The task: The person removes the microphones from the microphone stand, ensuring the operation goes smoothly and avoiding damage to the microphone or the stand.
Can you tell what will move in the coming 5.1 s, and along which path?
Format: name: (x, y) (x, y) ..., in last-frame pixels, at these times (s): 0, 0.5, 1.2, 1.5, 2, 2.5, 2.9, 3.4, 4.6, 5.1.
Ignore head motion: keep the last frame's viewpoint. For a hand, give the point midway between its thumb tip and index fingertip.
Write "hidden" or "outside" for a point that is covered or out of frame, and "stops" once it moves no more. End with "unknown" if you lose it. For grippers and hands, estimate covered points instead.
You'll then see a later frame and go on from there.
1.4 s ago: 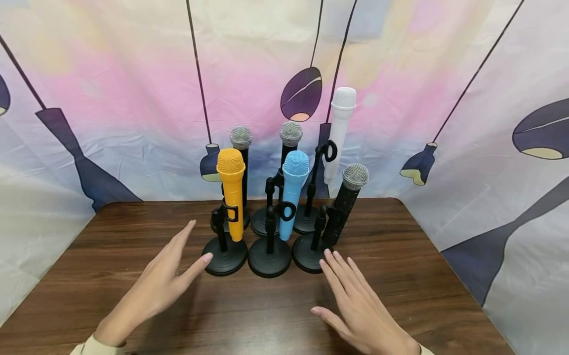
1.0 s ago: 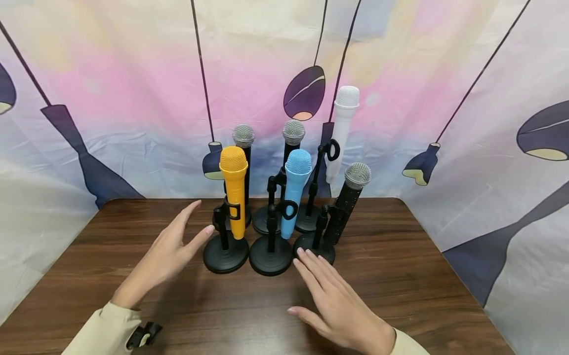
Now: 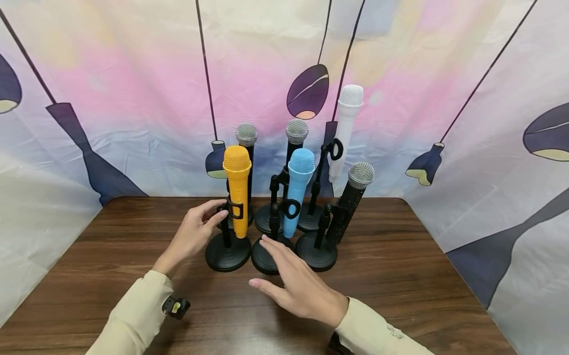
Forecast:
yellow microphone: (238, 186) (238, 190) (239, 201) (241, 206) (244, 213) (253, 220) (267, 227) (282, 232) (298, 236) (297, 237)
short black microphone stand: (226, 236) (224, 240) (225, 251) (226, 256) (228, 265) (234, 273) (245, 281) (256, 288) (271, 289) (271, 289)
left hand: (219, 206) (218, 213) (220, 224) (221, 229) (224, 238) (233, 248) (246, 257) (258, 262) (273, 264) (273, 264)
right hand: (248, 260) (240, 248) (237, 228) (228, 218) (229, 227) (238, 236) (252, 243) (266, 247) (283, 249) (282, 246)

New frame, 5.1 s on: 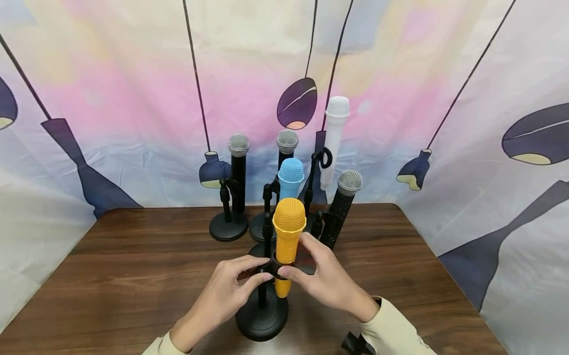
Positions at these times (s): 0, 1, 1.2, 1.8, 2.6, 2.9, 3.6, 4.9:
yellow microphone: (287, 244) (287, 245) (288, 243) (288, 241) (289, 236) (289, 236) (289, 232) (291, 226)

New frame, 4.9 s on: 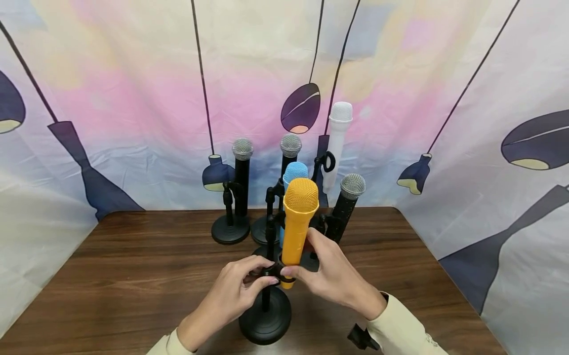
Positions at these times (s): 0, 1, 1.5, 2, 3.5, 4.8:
yellow microphone: (296, 229) (297, 223) (299, 216) (303, 208) (333, 198) (359, 228)
short black microphone stand: (266, 300) (266, 300) (266, 300) (266, 300) (267, 298) (243, 292)
left hand: (270, 276) (270, 275) (270, 275) (270, 274) (268, 271) (237, 265)
right hand: (279, 252) (279, 251) (280, 247) (283, 235) (310, 222) (344, 252)

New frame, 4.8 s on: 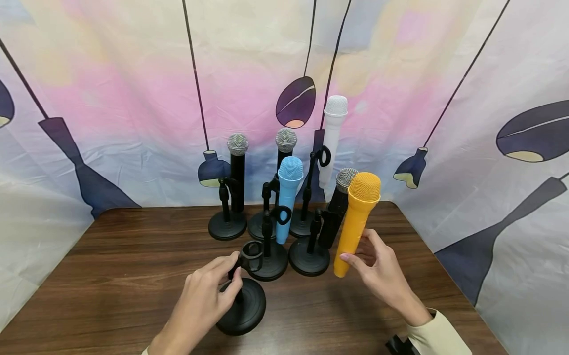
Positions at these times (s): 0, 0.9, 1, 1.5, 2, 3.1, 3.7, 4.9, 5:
yellow microphone: (355, 223) (363, 227) (363, 228) (364, 228) (362, 233) (352, 246) (351, 253) stops
short black microphone stand: (238, 288) (215, 278) (212, 277) (201, 270) (192, 263) (180, 250) (176, 244) stops
left hand: (233, 261) (206, 253) (204, 252) (189, 244) (179, 237) (165, 222) (160, 215) (156, 215) (155, 217)
right hand: (340, 247) (349, 250) (349, 250) (352, 249) (353, 250) (348, 256) (347, 261) (351, 261) (353, 259)

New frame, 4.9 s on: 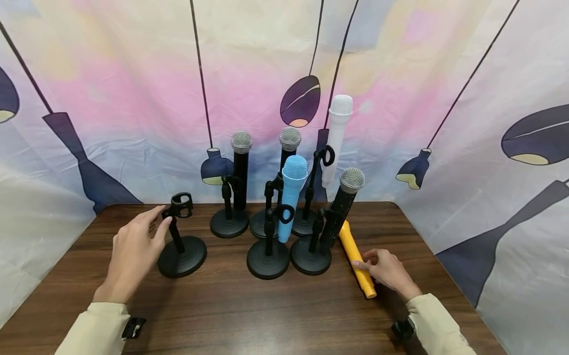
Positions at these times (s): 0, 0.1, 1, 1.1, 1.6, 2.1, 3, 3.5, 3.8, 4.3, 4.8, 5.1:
black microphone with silver head: (241, 170) (241, 170) (241, 170) (241, 170) (241, 170) (241, 170) (241, 170) (240, 169) (239, 172) (239, 179) (239, 184) (239, 186)
short black microphone stand: (229, 208) (229, 208) (229, 208) (229, 208) (229, 208) (229, 208) (230, 208) (230, 208) (228, 212) (228, 218) (228, 224) (228, 228)
left hand: (159, 212) (158, 214) (214, 258) (221, 261) (225, 244) (218, 209) (219, 185) (221, 188) (221, 192) (221, 200) (221, 208) (220, 211)
right hand: (353, 261) (355, 259) (344, 259) (339, 263) (293, 284) (256, 294) (247, 285) (247, 283) (244, 280) (244, 277) (246, 275) (247, 270)

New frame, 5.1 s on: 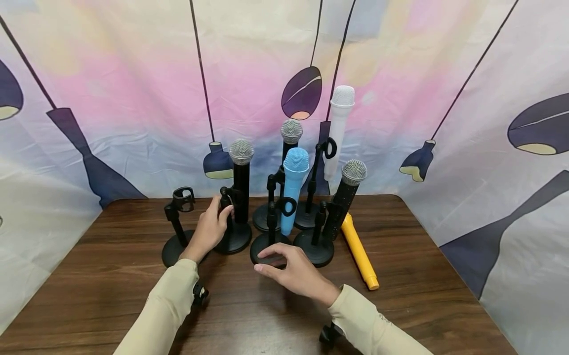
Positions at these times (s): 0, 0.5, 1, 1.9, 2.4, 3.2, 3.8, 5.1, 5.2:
black microphone with silver head: (241, 180) (242, 186) (239, 190) (237, 201) (237, 206) (244, 216) (255, 225) (291, 236) (294, 237)
short black microphone stand: (230, 222) (229, 228) (227, 232) (223, 246) (223, 252) (228, 265) (237, 276) (267, 287) (270, 288)
left hand: (223, 206) (222, 210) (220, 213) (218, 229) (218, 235) (224, 245) (233, 260) (262, 272) (264, 273)
right hand: (249, 263) (245, 253) (239, 237) (228, 211) (224, 211) (230, 224) (241, 235) (276, 244) (278, 245)

